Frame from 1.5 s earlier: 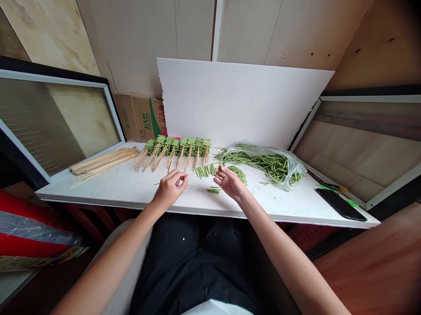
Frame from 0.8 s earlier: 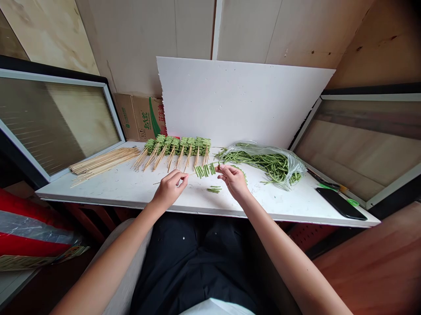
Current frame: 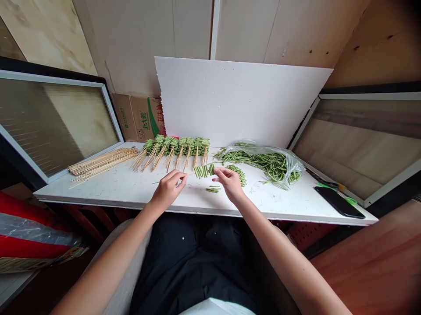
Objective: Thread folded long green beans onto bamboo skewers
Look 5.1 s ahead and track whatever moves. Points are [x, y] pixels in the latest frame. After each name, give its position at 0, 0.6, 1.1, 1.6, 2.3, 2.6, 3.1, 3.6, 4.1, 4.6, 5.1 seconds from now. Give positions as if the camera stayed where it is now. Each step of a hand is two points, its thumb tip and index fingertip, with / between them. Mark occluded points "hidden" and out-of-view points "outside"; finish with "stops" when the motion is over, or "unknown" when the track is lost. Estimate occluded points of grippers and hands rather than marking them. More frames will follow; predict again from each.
short green bean piece: [214, 186] [214, 186] [214, 186] [215, 176] [215, 167] [216, 167] [216, 168] [216, 167] [215, 170] stops
right hand: [215, 169]/[213, 171] [209, 176]/[213, 175] [214, 179]/[213, 178] [214, 177]/[214, 176] [218, 169]/[216, 169] [219, 168]/[216, 169] [218, 170]/[217, 171] [219, 168]/[218, 170] [216, 169]/[216, 172] [217, 167]/[215, 170] [210, 176]/[213, 169]

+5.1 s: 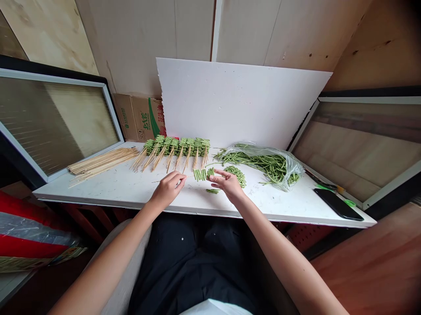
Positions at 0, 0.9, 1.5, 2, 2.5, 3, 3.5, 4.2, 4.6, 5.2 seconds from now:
right hand: [210, 177]/[213, 170] [212, 176]/[215, 172] [217, 171]/[221, 168] [220, 173]/[222, 173] [218, 175]/[217, 167] [216, 176]/[218, 165] [220, 170]/[221, 171] [222, 168]/[221, 171] [223, 168]/[223, 171] [220, 170]/[220, 174]

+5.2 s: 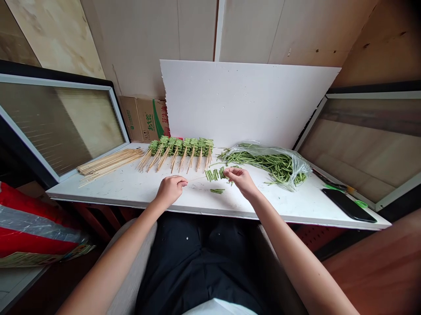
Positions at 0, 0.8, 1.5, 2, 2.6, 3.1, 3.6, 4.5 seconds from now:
bamboo skewer loaded with green bean pieces: [209, 176] [205, 170] [205, 169] [205, 168] [209, 171] stops
short green bean piece: [219, 189] [219, 189] [218, 190] [225, 174] [230, 166] [228, 167] [227, 167] [225, 170]
longer green bean piece: [216, 192] [216, 192] [215, 191] [213, 200] stops
right hand: [224, 170]/[224, 174] [222, 189]/[220, 190] [218, 192]/[217, 191] [224, 174]/[224, 175] [232, 166]/[228, 167] [231, 168]/[227, 168] [228, 169]/[226, 170] [226, 170]/[224, 171]

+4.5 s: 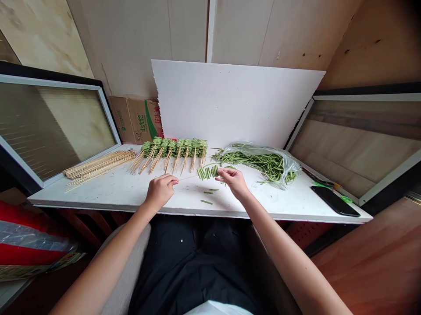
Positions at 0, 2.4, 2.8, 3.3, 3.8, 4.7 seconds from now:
bamboo skewer loaded with green bean pieces: [201, 174] [137, 141] [144, 148] [145, 148] hidden hidden
left hand: [172, 181]/[178, 183] [132, 154]/[129, 153] [138, 158]/[135, 154] [140, 158]/[136, 156] [139, 159]/[137, 158] unknown
right hand: [219, 171]/[217, 171] [209, 176]/[210, 170] [208, 175]/[208, 169] [214, 174]/[212, 169] [220, 173]/[218, 171] [216, 187]/[213, 185]

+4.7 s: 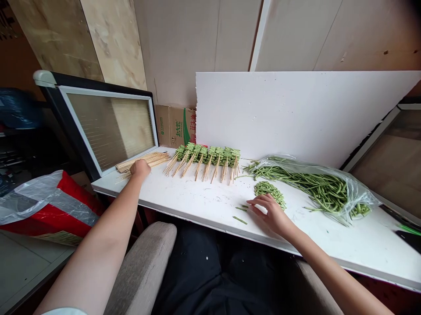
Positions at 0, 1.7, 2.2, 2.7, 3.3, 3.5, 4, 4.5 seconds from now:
thin bamboo skewer: hidden hidden hidden hidden hidden hidden [141, 168] [152, 164]
short green bean piece: [245, 207] [244, 205] [245, 206] [247, 207] [248, 205] [248, 205] [251, 200] [250, 200]

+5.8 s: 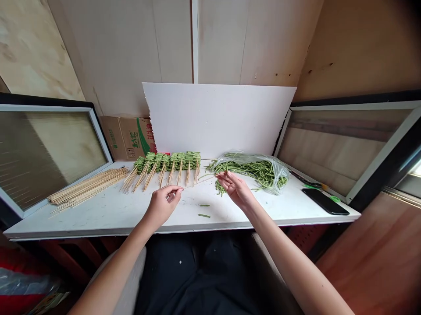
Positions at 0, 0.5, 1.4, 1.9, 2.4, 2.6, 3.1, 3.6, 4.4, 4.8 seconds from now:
thin bamboo skewer: [191, 186] [190, 185] [192, 186] [192, 186] [193, 186] [192, 187] [194, 188] [182, 186] [181, 187] [187, 187]
short green bean piece: [225, 174] [225, 173] [225, 173] [224, 174] [213, 178] [212, 180] [207, 184] [194, 179] [193, 180] hidden
short green bean piece: [205, 205] [205, 205] [205, 205] [205, 205] [205, 205] [205, 205] [205, 205] [205, 205] [206, 194] [219, 177]
right hand: [229, 172]/[225, 173] [227, 172]/[223, 174] [226, 173]/[224, 174] [225, 175]/[223, 174] [215, 182]/[212, 180] [213, 184]/[213, 180] [209, 187]/[208, 184] [226, 180]/[227, 178] [206, 193]/[207, 195] [221, 176]/[217, 177]

